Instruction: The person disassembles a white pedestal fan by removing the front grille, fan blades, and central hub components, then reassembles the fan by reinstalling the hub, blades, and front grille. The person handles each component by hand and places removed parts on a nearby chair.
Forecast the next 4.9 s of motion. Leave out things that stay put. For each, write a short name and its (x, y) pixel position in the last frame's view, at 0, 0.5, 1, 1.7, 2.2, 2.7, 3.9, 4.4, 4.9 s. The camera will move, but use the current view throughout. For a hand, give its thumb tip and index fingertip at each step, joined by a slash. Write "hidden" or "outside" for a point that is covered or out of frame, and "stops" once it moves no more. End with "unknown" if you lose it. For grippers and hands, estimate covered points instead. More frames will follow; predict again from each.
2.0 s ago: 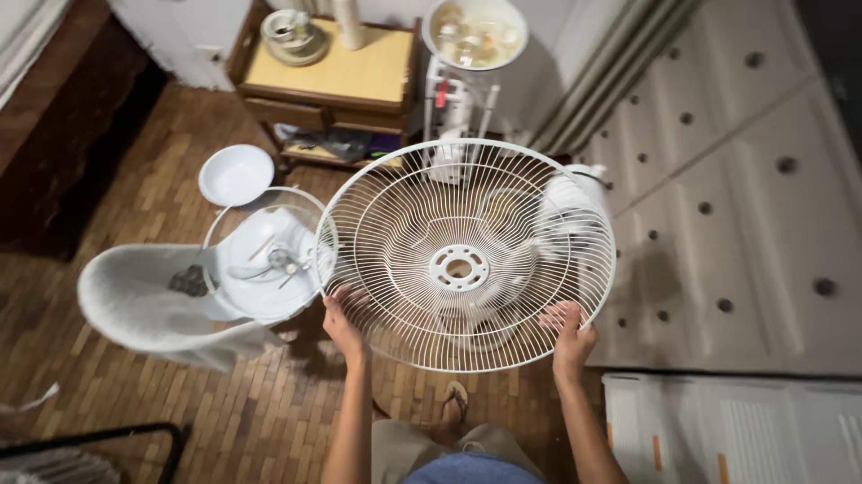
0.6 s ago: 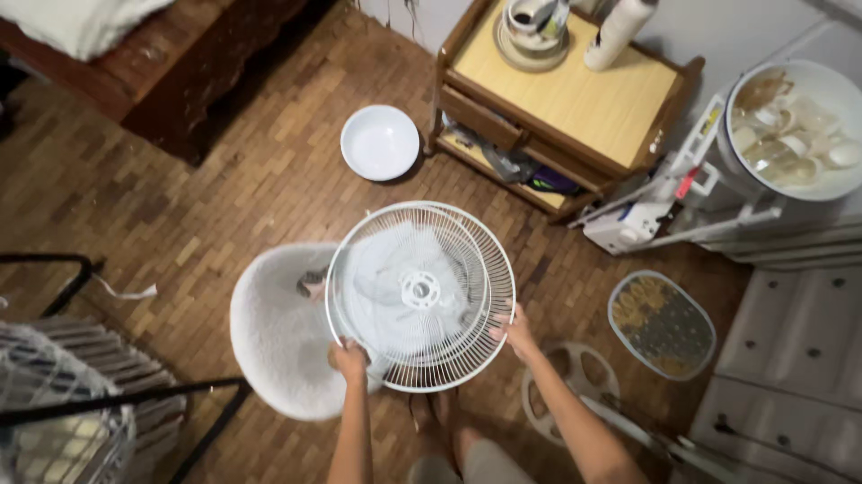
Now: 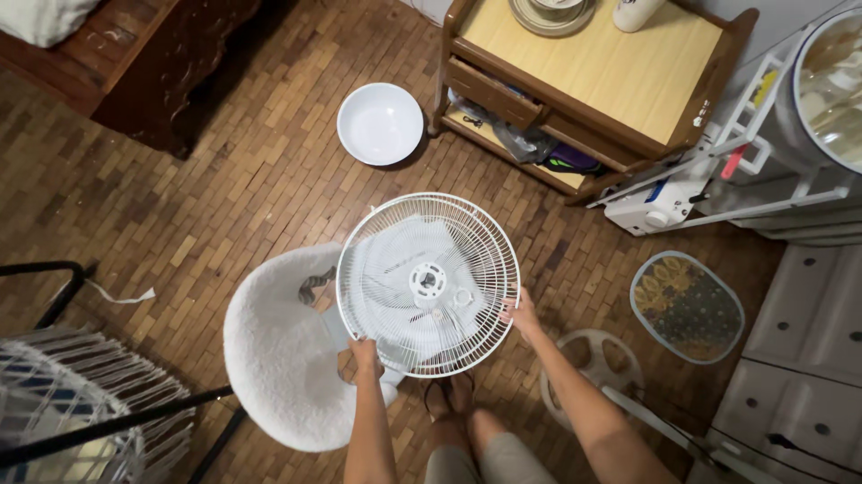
left hand: (372, 335)/(355, 326) (367, 331)/(360, 336) (426, 346)/(411, 330) outside outside outside outside outside outside
right hand: (503, 305)/(509, 276) (494, 304)/(497, 282) (519, 330)/(522, 310) outside outside outside outside outside outside

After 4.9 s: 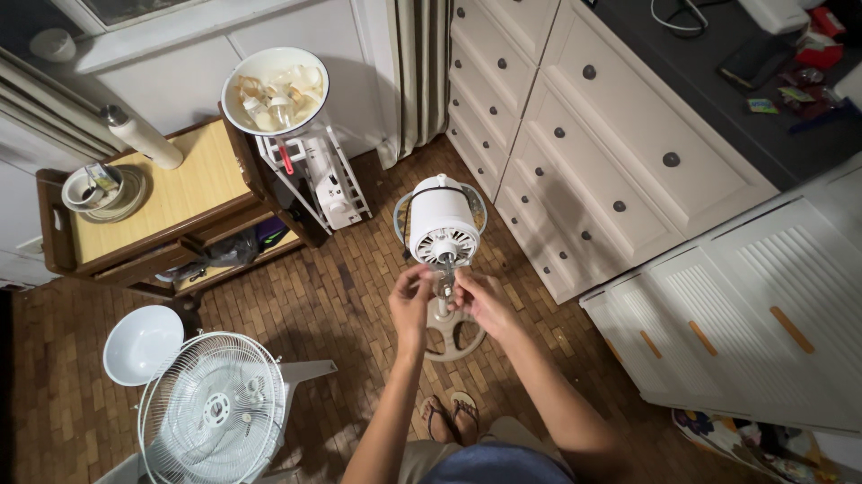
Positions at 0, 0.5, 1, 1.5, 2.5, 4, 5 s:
white wire rear fan grille: (215, 409) (215, 409) (215, 409) (215, 409) (214, 422) (213, 381) (301, 330)
left hand: (431, 275)/(428, 265) (445, 266)/(448, 267) (422, 290)/(429, 294) (315, 392)/(321, 384) outside (181, 483)/outside (228, 435)/(214, 436)
right hand: (458, 277)/(458, 291) (454, 283)/(452, 290) (462, 294)/(453, 309) (325, 372)/(329, 386) (266, 378)/(267, 355) (283, 354)/(275, 338) (403, 380)/(406, 361)

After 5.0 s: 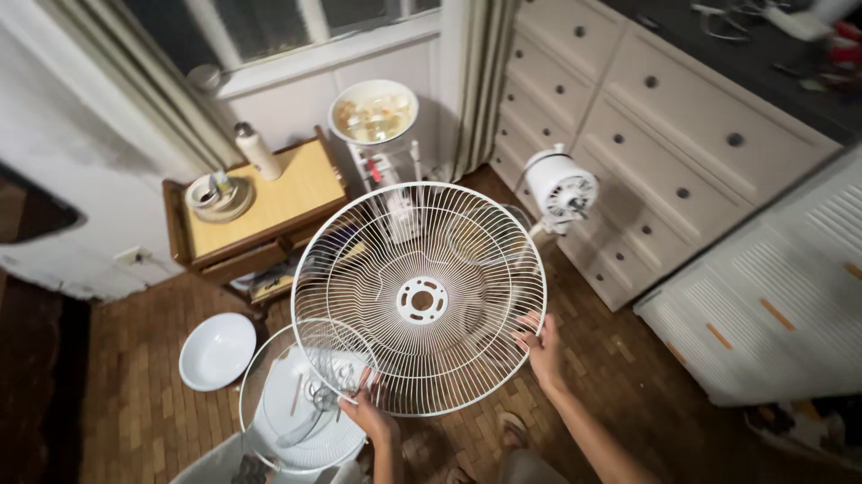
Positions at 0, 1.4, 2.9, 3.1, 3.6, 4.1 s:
white wire rear fan grille: (422, 300) (577, 232) (570, 245) (564, 245) (560, 234) (557, 237)
left hand: (365, 389)/(351, 390) (502, 305)/(493, 278) (494, 303)/(484, 278) (490, 303)/(482, 279) (490, 294)/(483, 271) (486, 292)/(478, 271)
right hand: (527, 336)/(529, 318) (657, 289)/(666, 270) (644, 282)/(647, 268) (643, 283)/(643, 270) (639, 273)/(641, 260) (631, 274)/(633, 261)

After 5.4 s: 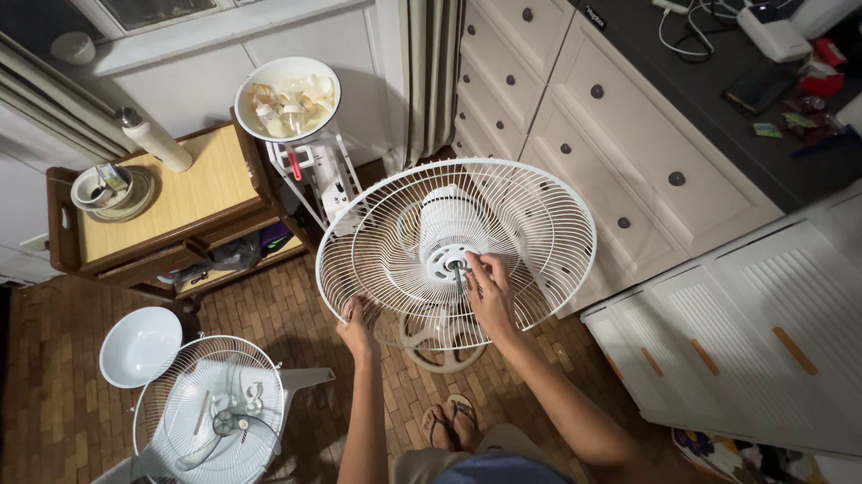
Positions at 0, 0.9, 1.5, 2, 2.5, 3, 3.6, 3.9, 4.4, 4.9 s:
left hand: (356, 301)/(358, 295) (358, 299)/(361, 293) (359, 300)/(364, 295) (362, 299)/(367, 294) (360, 300)/(365, 297) (360, 300)/(362, 294) (365, 293)/(345, 292) (370, 282)/(320, 297) (402, 280)/(356, 280) (445, 270)/(434, 246)
right hand: (468, 277)/(467, 253) (469, 277)/(468, 250) (461, 281)/(467, 253) (456, 284)/(459, 272) (469, 283)/(461, 260) (460, 285)/(455, 259) (457, 280)/(460, 266) (465, 280)/(472, 256) (468, 281)/(473, 251) (475, 282)/(476, 250)

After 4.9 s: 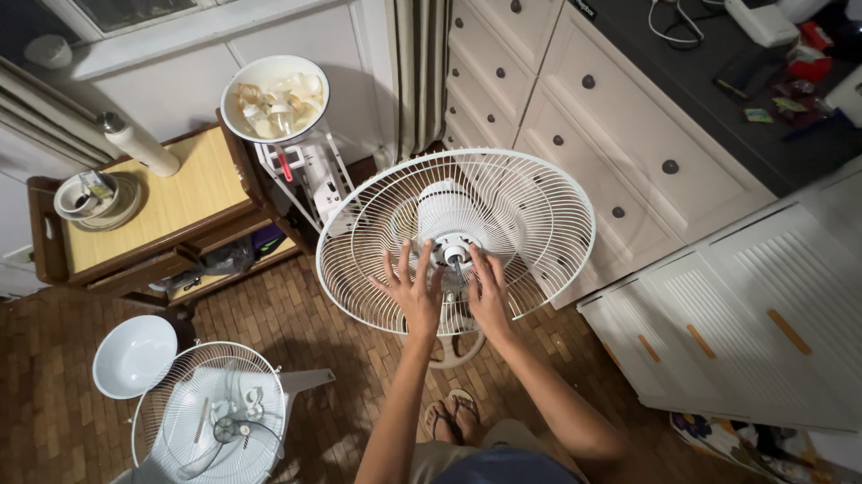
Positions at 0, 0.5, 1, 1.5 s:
right hand: (472, 279)/(472, 246) (475, 281)/(471, 246) (473, 286)/(473, 249) (468, 292)/(471, 267)

